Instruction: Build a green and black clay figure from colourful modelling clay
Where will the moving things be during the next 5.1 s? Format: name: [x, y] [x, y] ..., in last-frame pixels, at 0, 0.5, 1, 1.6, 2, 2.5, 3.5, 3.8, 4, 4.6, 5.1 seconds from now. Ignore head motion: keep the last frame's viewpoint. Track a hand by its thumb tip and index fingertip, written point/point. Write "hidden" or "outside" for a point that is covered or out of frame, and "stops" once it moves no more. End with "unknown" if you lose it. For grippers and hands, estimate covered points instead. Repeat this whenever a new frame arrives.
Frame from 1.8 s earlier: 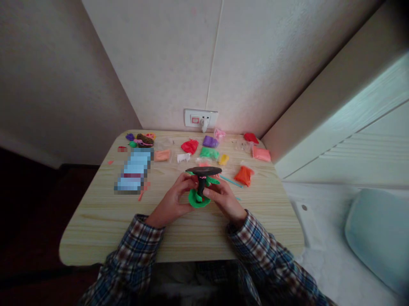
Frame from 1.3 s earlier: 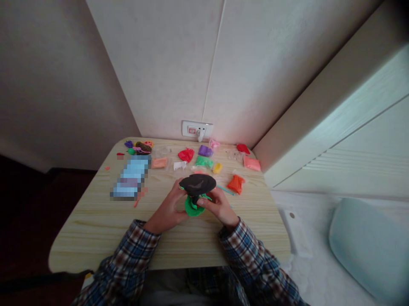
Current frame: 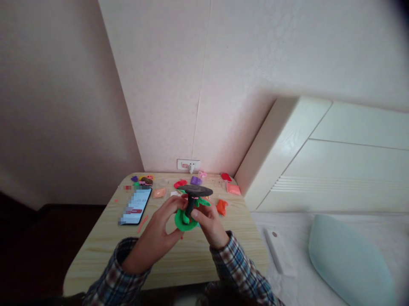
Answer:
green and black clay tree figure: [190, 207] [196, 179] [188, 160] [192, 158] [193, 157] [204, 161] [210, 162] [210, 161] [207, 160] [205, 163] [203, 162]
tiny red clay ball: hidden [182, 237] [182, 237] [182, 237] [182, 237] [183, 237] [182, 167] [190, 168] [195, 169] hidden hidden
left hand: [183, 224]/[191, 206] [194, 191]/[199, 178] [186, 174]/[190, 161] [189, 169]/[192, 159] [188, 167]/[191, 156] [177, 238]/[181, 236] [182, 165]/[182, 175] unknown
right hand: [190, 213]/[184, 199] [196, 181]/[191, 171] [187, 161]/[186, 152] [190, 159]/[189, 157] [192, 160]/[190, 156] [202, 168]/[199, 163] [209, 167]/[207, 163] [208, 164]/[206, 160] [207, 163]/[205, 159] [204, 165]/[203, 163] [203, 165]/[201, 161]

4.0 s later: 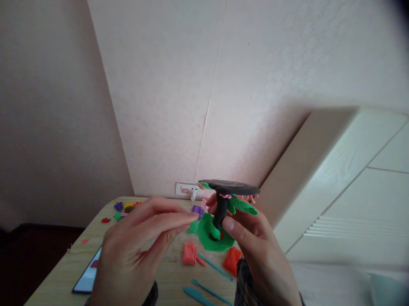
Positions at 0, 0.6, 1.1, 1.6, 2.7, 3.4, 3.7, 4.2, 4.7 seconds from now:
green and black clay tree figure: [222, 210] [219, 215] [214, 212] [213, 213] [216, 212] [217, 210] [212, 210] [199, 218] [200, 216]
left hand: [184, 223]/[195, 225] [194, 242]/[209, 239] [208, 260]/[206, 241] [198, 243]/[206, 245] [193, 243]/[202, 241] [194, 237]/[196, 230] unknown
right hand: [222, 217]/[217, 205] [217, 223]/[214, 216] [214, 221]/[210, 211] [210, 222]/[206, 213] [212, 225]/[210, 214] [210, 220]/[205, 197] [204, 218]/[204, 191] [196, 223]/[191, 198] [203, 214]/[192, 200]

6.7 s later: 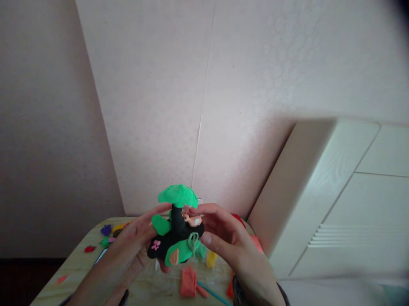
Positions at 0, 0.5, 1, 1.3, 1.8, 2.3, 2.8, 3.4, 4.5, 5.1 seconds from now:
green and black clay tree figure: [177, 223] [179, 208] [181, 225] [189, 231] [194, 233] [183, 227] [167, 302] outside outside outside
right hand: [199, 239]/[194, 213] [196, 229]/[197, 209] [210, 227]/[196, 223] [205, 227]/[200, 240] [206, 228]/[205, 240] [216, 234]/[211, 220] [216, 284]/[211, 275] [230, 293]/[221, 289] [259, 293]/[253, 293] outside/[236, 304]

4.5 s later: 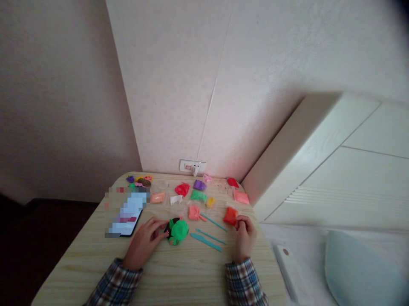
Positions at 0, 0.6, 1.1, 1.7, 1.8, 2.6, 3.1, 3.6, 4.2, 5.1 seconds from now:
green and black clay tree figure: [176, 230] [177, 230] [177, 230] [177, 228] [178, 228] [177, 219] [177, 223] stops
bag of yellow clay: [210, 201] [210, 201] [210, 201] [210, 201] [210, 201] [215, 196] [203, 222] [190, 246] hidden hidden
left hand: [169, 232]/[170, 225] [160, 227]/[160, 222] [159, 228]/[162, 218] [176, 231]/[174, 219] [178, 229]/[175, 218] [179, 219]/[176, 210] [178, 231]/[165, 202] [199, 270]/[200, 250] [194, 265]/[205, 242] [198, 253]/[206, 240]
right hand: [240, 220]/[236, 220] [232, 225]/[224, 222] [219, 211]/[214, 211] [213, 211]/[211, 204] [212, 211]/[211, 202] [221, 204]/[218, 204] [216, 211]/[214, 215] [199, 234]/[199, 241] [201, 230]/[200, 235] [200, 238]/[199, 242]

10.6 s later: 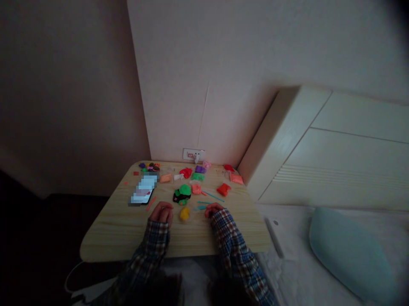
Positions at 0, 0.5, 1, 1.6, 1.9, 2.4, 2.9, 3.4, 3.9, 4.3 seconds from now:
bag of yellow clay: [185, 214] [185, 214] [185, 214] [185, 214] [185, 214] [185, 214] [181, 207] [183, 207] [182, 202] [182, 199]
left hand: [169, 206]/[169, 209] [175, 192]/[176, 185] [174, 194]/[177, 186] [181, 195]/[180, 184] [175, 193]/[174, 188] [184, 200]/[179, 200] [190, 212]/[186, 196] [189, 215]/[188, 197] [182, 207]/[187, 193] [178, 203]/[185, 192]

